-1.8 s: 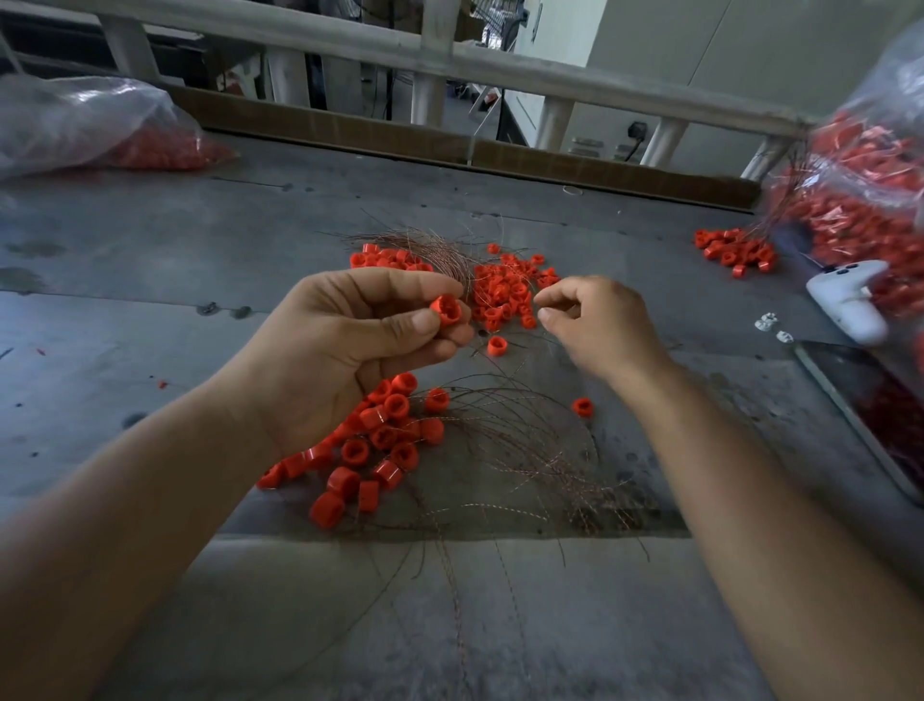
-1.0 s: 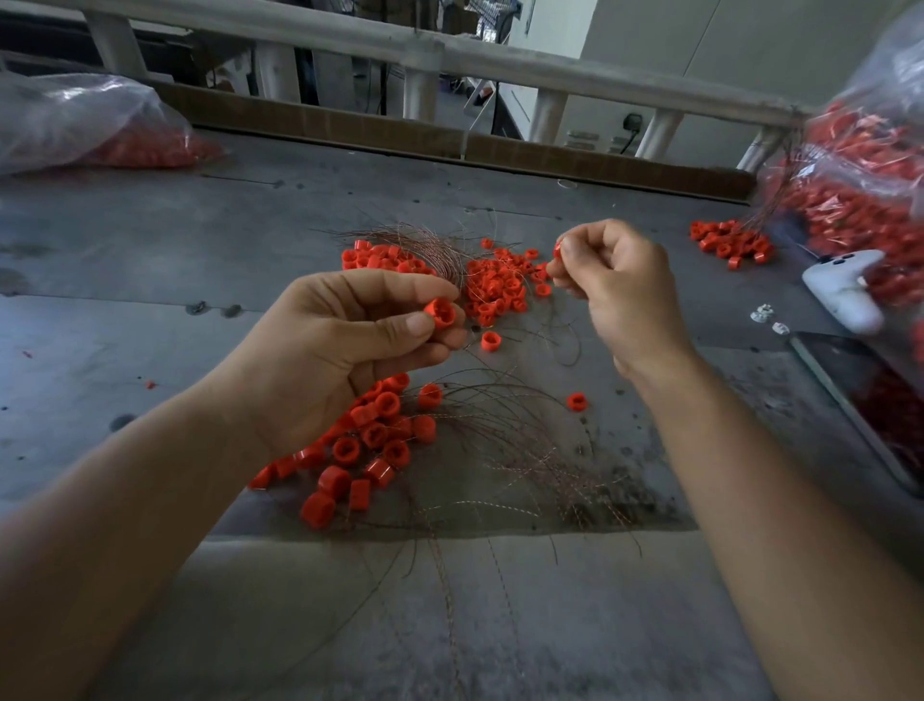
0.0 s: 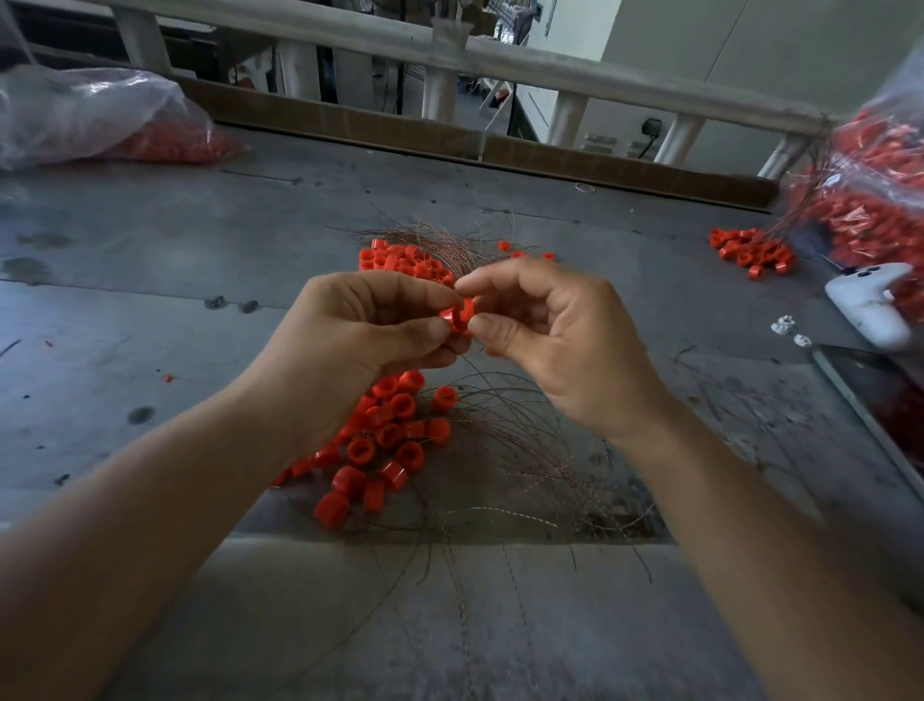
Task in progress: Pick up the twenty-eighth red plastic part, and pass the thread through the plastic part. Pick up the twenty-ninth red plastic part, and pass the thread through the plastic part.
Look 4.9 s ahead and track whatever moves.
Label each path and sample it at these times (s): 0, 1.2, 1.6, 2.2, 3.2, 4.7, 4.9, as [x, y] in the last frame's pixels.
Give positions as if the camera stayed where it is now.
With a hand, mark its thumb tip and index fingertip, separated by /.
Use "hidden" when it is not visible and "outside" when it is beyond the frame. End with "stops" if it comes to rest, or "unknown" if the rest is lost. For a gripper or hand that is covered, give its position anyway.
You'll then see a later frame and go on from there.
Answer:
red plastic cap: [452, 319] [453, 322] [457, 331] [465, 344] hidden hidden hidden
small red plastic insert: [468, 311] [461, 322] [464, 330] hidden hidden hidden hidden
left hand: [443, 337]/[462, 308] [450, 345]/[476, 320] [448, 348]/[486, 329] [452, 363]/[491, 319] [478, 347]/[488, 282] [391, 307]/[381, 324] [371, 293]/[374, 260]
right hand: [457, 324]/[452, 286] [452, 332]/[454, 308] [452, 340]/[453, 305] [445, 356]/[426, 303] [421, 357]/[430, 326] [441, 389]/[449, 385] [462, 344]/[473, 350]

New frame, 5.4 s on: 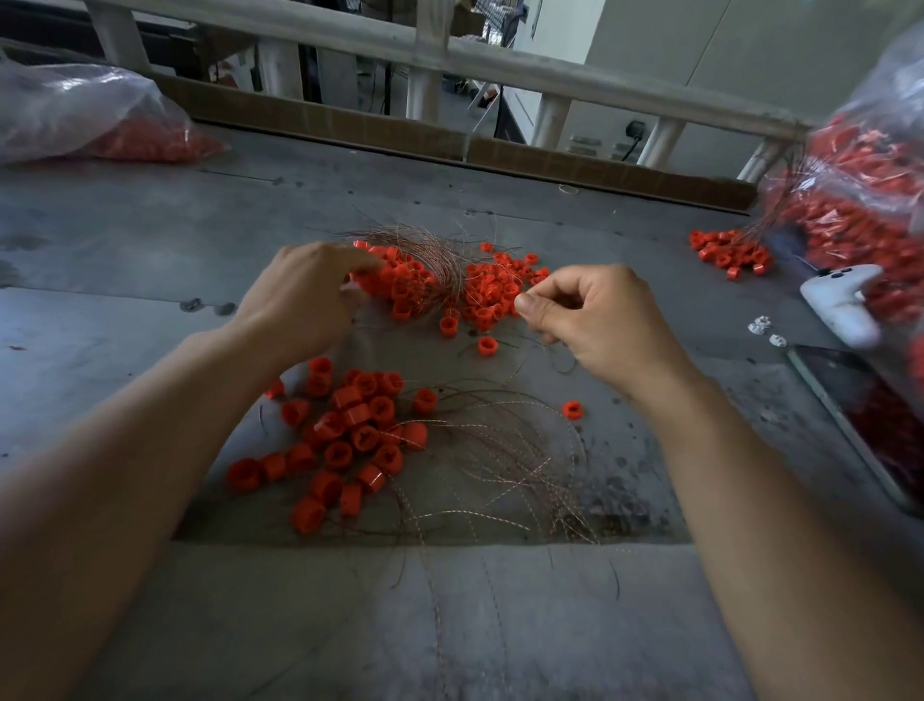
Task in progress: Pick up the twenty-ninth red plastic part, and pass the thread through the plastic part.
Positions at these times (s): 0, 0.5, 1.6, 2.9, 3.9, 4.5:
red plastic cap: hidden hidden hidden hidden [466, 380] [452, 346]
thin twisted wire thread: hidden hidden hidden hidden [514, 309] [647, 270]
left hand: [357, 281]/[383, 247] [374, 301]/[368, 297] [438, 348]/[435, 340] [469, 338]/[477, 299] [473, 397]/[488, 369] [476, 367]/[482, 344]
right hand: [508, 293]/[515, 309] [520, 292]/[526, 310] [502, 290]/[486, 285] [521, 279]/[512, 267] [532, 265]/[518, 248] [653, 193]/[664, 179]

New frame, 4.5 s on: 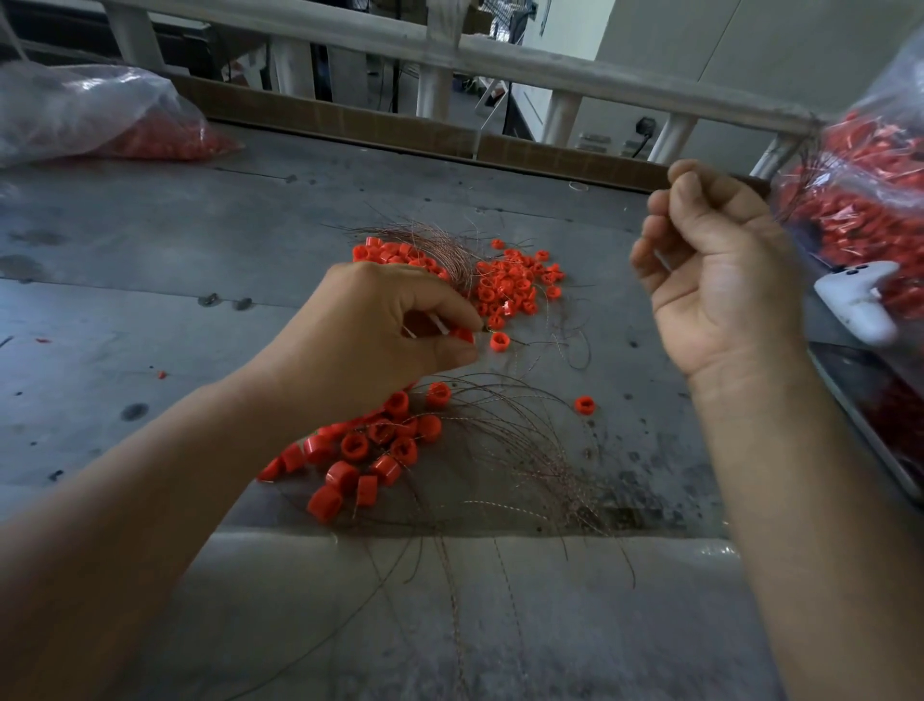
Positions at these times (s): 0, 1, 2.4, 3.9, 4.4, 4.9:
red plastic cap: [462, 335] [462, 289] [468, 285] [450, 268] [455, 268] [458, 275]
thin twisted wire thread: [657, 260] [620, 434] [624, 437] [503, 269] [514, 285] hidden
left hand: [485, 357]/[491, 334] [456, 317]/[491, 270] [454, 312]/[485, 268] [435, 296]/[464, 262] [441, 292]/[463, 258] [444, 297]/[473, 271]
right hand: [663, 183]/[674, 169] [474, 287]/[479, 280] [477, 291]/[475, 271] [531, 276]/[538, 267] [508, 304]/[486, 287] [501, 320]/[489, 305]

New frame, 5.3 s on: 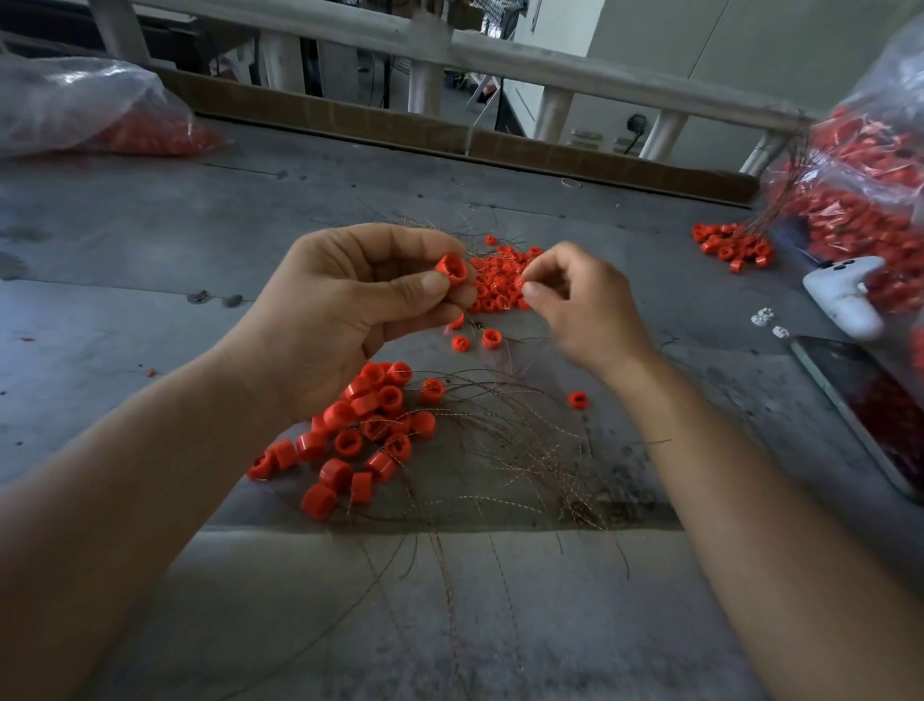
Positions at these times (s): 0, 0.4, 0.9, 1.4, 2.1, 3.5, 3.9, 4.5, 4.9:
red plastic cap: [452, 269] [453, 278] [451, 282] [448, 290] [454, 304] hidden hidden [476, 315] [475, 315]
small red plastic insert: hidden [530, 264] [490, 270] [463, 290] [463, 303] hidden hidden hidden hidden
left hand: [437, 290]/[461, 261] [442, 303]/[464, 270] [442, 306]/[477, 272] [452, 310]/[469, 277] [453, 321]/[475, 296] [481, 337]/[500, 256] [483, 338]/[501, 246] [455, 330]/[489, 256] [466, 329]/[491, 253]
right hand: [523, 279]/[519, 280] [531, 265]/[510, 257] [481, 281]/[480, 253] [452, 308]/[450, 258] [451, 317]/[453, 260] [435, 330]/[449, 335] [435, 333]/[451, 333] [456, 339]/[442, 275] [456, 339]/[443, 268]

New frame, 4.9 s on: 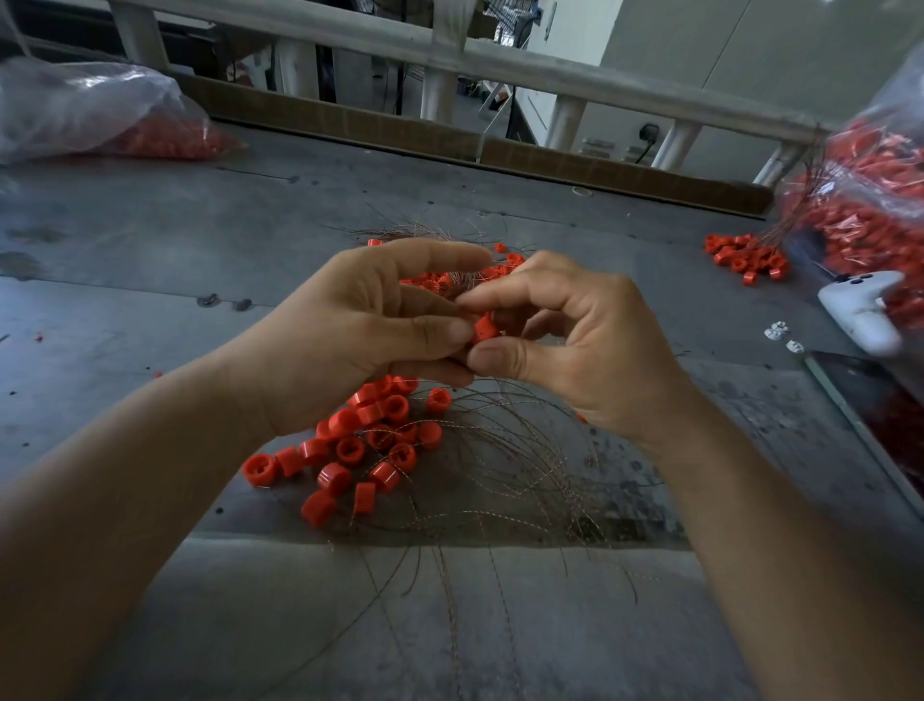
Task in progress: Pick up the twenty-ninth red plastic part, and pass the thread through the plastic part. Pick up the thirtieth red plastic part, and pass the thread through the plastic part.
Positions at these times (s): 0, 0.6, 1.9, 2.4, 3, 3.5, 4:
left hand: [475, 343]/[501, 266] [509, 362]/[536, 262] [395, 388]/[402, 376] [380, 318]/[382, 277] [395, 294]/[398, 282] [457, 315]/[466, 299] [451, 315]/[465, 261]
right hand: [464, 353]/[452, 281] [474, 345]/[470, 346] [457, 410]/[455, 396] [514, 292]/[521, 310] [512, 288]/[513, 295] [451, 317]/[448, 305] [574, 215]/[584, 197]

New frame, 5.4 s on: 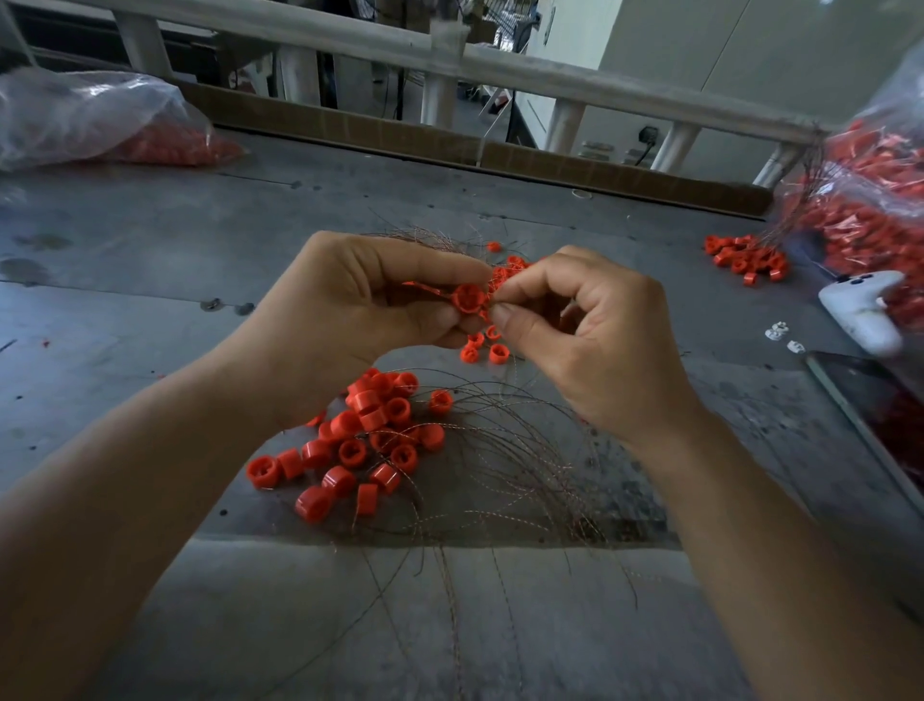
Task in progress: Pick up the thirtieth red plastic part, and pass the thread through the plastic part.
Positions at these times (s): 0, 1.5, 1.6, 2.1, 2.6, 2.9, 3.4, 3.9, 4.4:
red plastic cap: [469, 298] [456, 278] [456, 279] [462, 285] [462, 293] [454, 298] [458, 302] [456, 306] [464, 312]
thin twisted wire thread: [492, 301] [511, 283] [509, 287] hidden hidden hidden hidden hidden hidden
small red plastic insert: [492, 332] [492, 332] [492, 332] [492, 336] [533, 279] [491, 279] [457, 292] [439, 307] [454, 320]
left hand: [459, 327]/[495, 276] [439, 310]/[481, 281] [438, 311]/[480, 282] [442, 314]/[487, 283] [448, 319]/[489, 285] [447, 325]/[470, 295] [450, 323]/[477, 290] [454, 329]/[476, 299] [463, 336]/[486, 321]
right hand: [485, 305]/[485, 298] [533, 295]/[529, 300] [525, 311]/[514, 303] [499, 330]/[482, 318] [520, 294]/[535, 259] [496, 301]/[492, 259] [461, 318]/[466, 269] [448, 323]/[455, 273] [457, 324]/[462, 287]

